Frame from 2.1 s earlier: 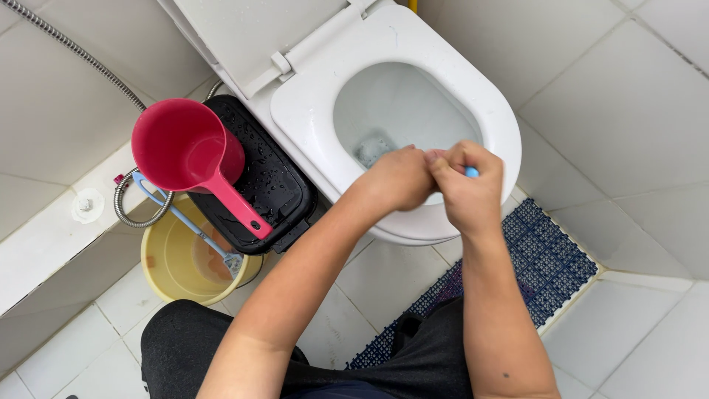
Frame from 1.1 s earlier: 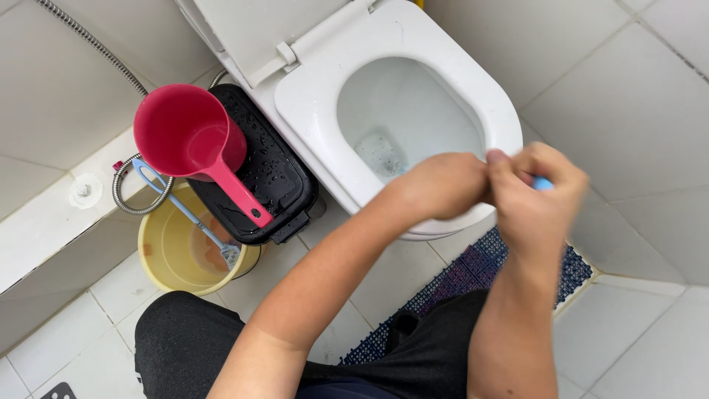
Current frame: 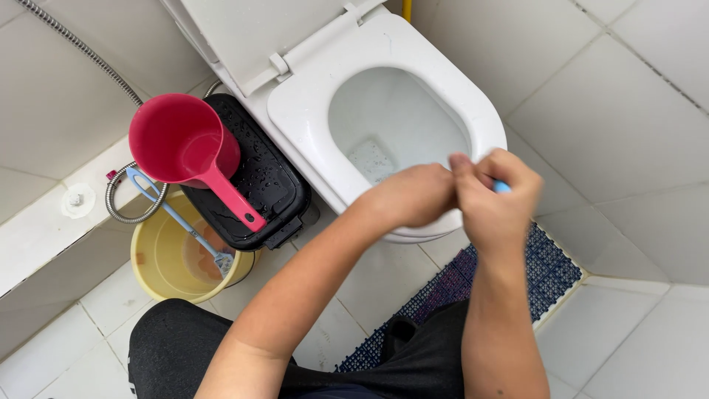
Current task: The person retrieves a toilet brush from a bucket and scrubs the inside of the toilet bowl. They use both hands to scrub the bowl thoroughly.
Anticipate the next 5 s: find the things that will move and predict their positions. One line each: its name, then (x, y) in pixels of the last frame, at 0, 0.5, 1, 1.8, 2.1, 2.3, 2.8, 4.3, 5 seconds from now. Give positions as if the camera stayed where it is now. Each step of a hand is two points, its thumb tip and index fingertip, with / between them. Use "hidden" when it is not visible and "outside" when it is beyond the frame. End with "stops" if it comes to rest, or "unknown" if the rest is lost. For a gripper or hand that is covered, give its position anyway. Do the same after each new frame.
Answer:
blue toilet brush with white bristles: (456, 182) (461, 174) (461, 167) (433, 160) (444, 147) (436, 158) (428, 164) (406, 159) (413, 174)
left hand: (458, 199)/(450, 205) (479, 182)/(473, 189) (474, 175)/(458, 184) (446, 165)/(436, 172) (464, 156)/(458, 160) (448, 164)/(443, 170) (436, 174)/(431, 180) (408, 171)/(397, 176) (421, 183)/(414, 185)
right hand: (456, 156)/(487, 192) (473, 149)/(499, 182) (470, 145)/(496, 177) (443, 137)/(469, 163) (463, 125)/(487, 158) (447, 134)/(474, 160) (439, 136)/(462, 166) (415, 143)/(434, 170) (412, 158)/(441, 185)

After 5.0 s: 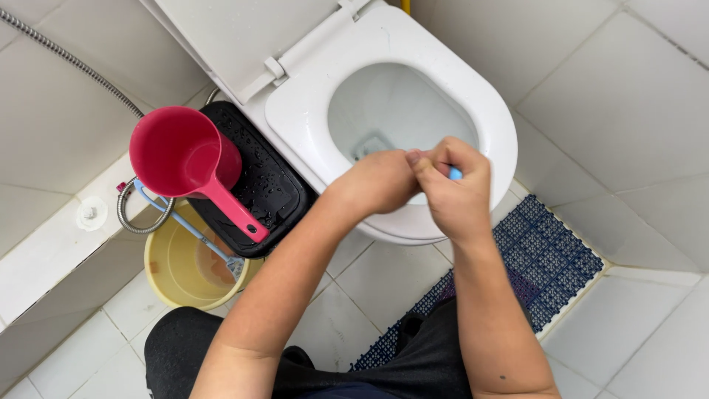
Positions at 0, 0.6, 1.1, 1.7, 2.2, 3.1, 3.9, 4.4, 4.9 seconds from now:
blue toilet brush with white bristles: (415, 170) (444, 165) (433, 141) (460, 142) (469, 148) (446, 154) (485, 162) (488, 164) (482, 167)
left hand: (425, 179)/(419, 180) (441, 171)/(436, 180) (436, 147)/(442, 145) (477, 151)/(469, 146) (475, 159)/(477, 146) (460, 161)/(453, 161) (498, 172)/(495, 168) (499, 174)/(496, 167) (487, 182)/(486, 178)
right hand: (413, 154)/(444, 180) (440, 154)/(471, 176) (441, 149)/(461, 164) (480, 141)/(491, 160) (499, 150)/(510, 143) (492, 129)/(474, 141) (511, 126)/(502, 138) (518, 121)/(505, 138) (511, 124)/(503, 135)

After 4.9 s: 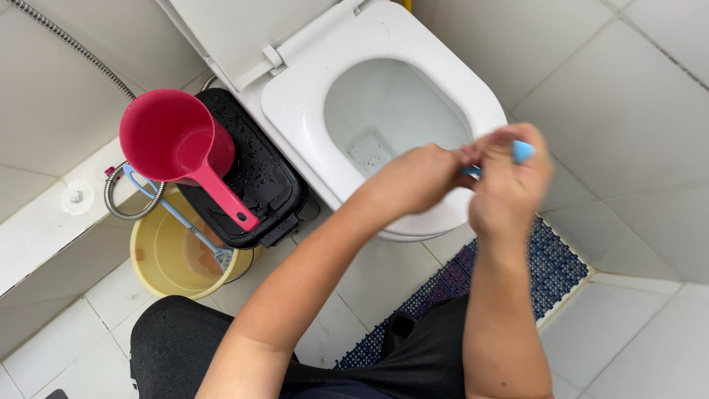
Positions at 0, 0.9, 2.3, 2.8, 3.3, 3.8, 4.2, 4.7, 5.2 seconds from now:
blue toilet brush with white bristles: (471, 171) (445, 172) (404, 139) (401, 128) (417, 125) (433, 124) (429, 142) (474, 160) (480, 170)
left hand: (475, 185)/(474, 182) (434, 177)/(421, 177) (401, 149)/(393, 152) (396, 139)/(399, 143) (419, 137)/(418, 140) (442, 131)/(439, 129) (438, 145)/(437, 140) (484, 163)/(484, 153) (491, 171)/(489, 162)
right hand: (499, 129)/(491, 140) (480, 144)/(461, 157) (440, 130)/(420, 138) (440, 123)/(422, 132) (452, 118)/(432, 122) (473, 115)/(457, 132) (468, 120)/(459, 134) (538, 142)/(520, 156) (532, 149)/(514, 164)

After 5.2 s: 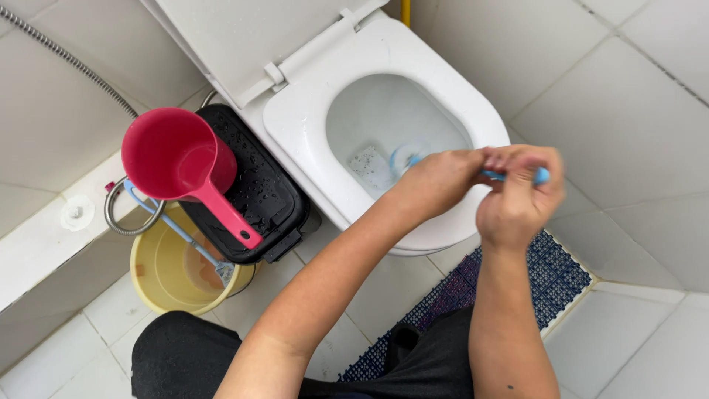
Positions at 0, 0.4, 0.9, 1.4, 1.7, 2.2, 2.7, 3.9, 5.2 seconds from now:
blue toilet brush with white bristles: (472, 171) (440, 127) (429, 137) (437, 121) (422, 139) (403, 135) (400, 135) (392, 159) (438, 198)
left hand: (482, 171)/(481, 162) (449, 136)/(456, 126) (436, 137)/(435, 130) (443, 135)/(447, 128) (432, 143)/(431, 139) (405, 141)/(407, 138) (403, 141)/(407, 137) (389, 167)/(391, 165) (437, 199)/(439, 200)
right hand: (522, 150)/(505, 165) (496, 135)/(477, 144) (476, 131)/(458, 144) (483, 136)/(469, 145) (471, 123)/(452, 138) (462, 142)/(439, 153) (472, 153)/(443, 165) (442, 155)/(423, 171) (443, 167)/(434, 189)

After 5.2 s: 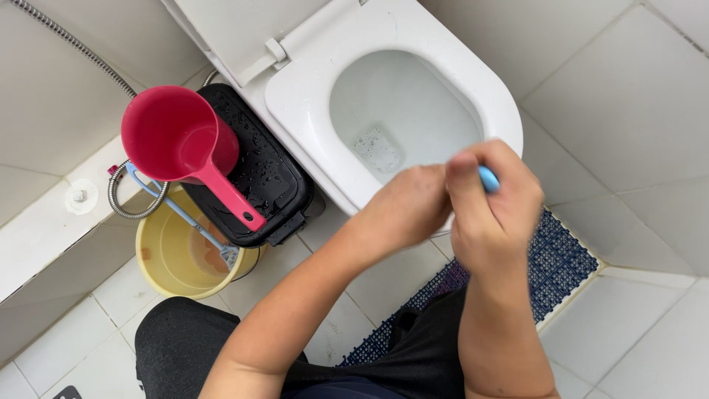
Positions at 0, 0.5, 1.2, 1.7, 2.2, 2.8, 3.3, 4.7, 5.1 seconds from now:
blue toilet brush with white bristles: (454, 188) (439, 172) (458, 161) (463, 169) (505, 177) (413, 91) (428, 88) (440, 96) (447, 106)
left hand: (452, 189)/(455, 191) (450, 172)/(450, 172) (463, 187)/(472, 168) (469, 186)/(476, 175) (510, 197)/(533, 180) (434, 119)/(440, 111) (455, 141)/(446, 131) (510, 156)/(482, 125) (497, 173)/(493, 146)
right hand: (461, 156)/(450, 179) (424, 137)/(431, 156) (402, 174)/(446, 200) (432, 159)/(450, 182) (523, 185)/(533, 213) (444, 168)/(436, 169) (471, 183)/(470, 147) (544, 136)/(558, 137) (606, 199)/(536, 195)

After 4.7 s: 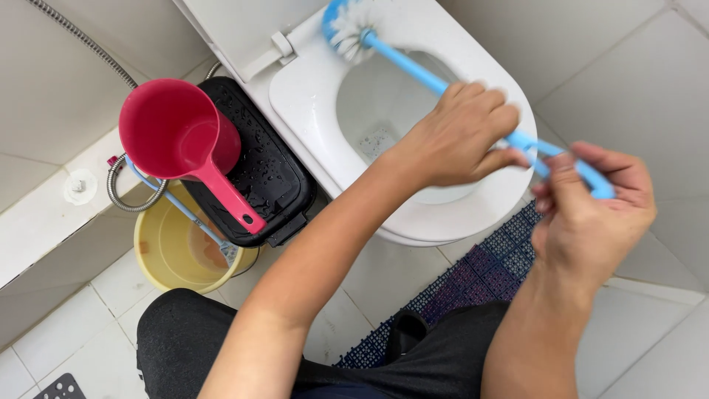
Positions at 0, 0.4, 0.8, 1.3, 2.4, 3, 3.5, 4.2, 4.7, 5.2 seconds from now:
blue toilet brush with white bristles: (460, 102) (467, 113) (470, 118) (456, 126) (432, 140) (461, 116) (474, 137) (456, 174) (486, 184) (499, 204)
left hand: (528, 168)/(500, 134) (515, 185)/(511, 156) (514, 185)/(514, 154) (497, 198)/(484, 169) (498, 190)/(466, 166) (510, 179)/(487, 151) (519, 204)/(494, 179) (513, 225)/(488, 196) (528, 236)/(498, 209) (540, 274)/(514, 235)
right hand: (566, 150)/(579, 151) (628, 219)/(553, 210) (610, 212)/(547, 203) (597, 213)/(537, 212) (607, 182)/(542, 214) (609, 181)/(542, 199) (627, 200)/(556, 229) (627, 224)/(565, 255) (670, 250)/(587, 274) (683, 326)/(602, 304)

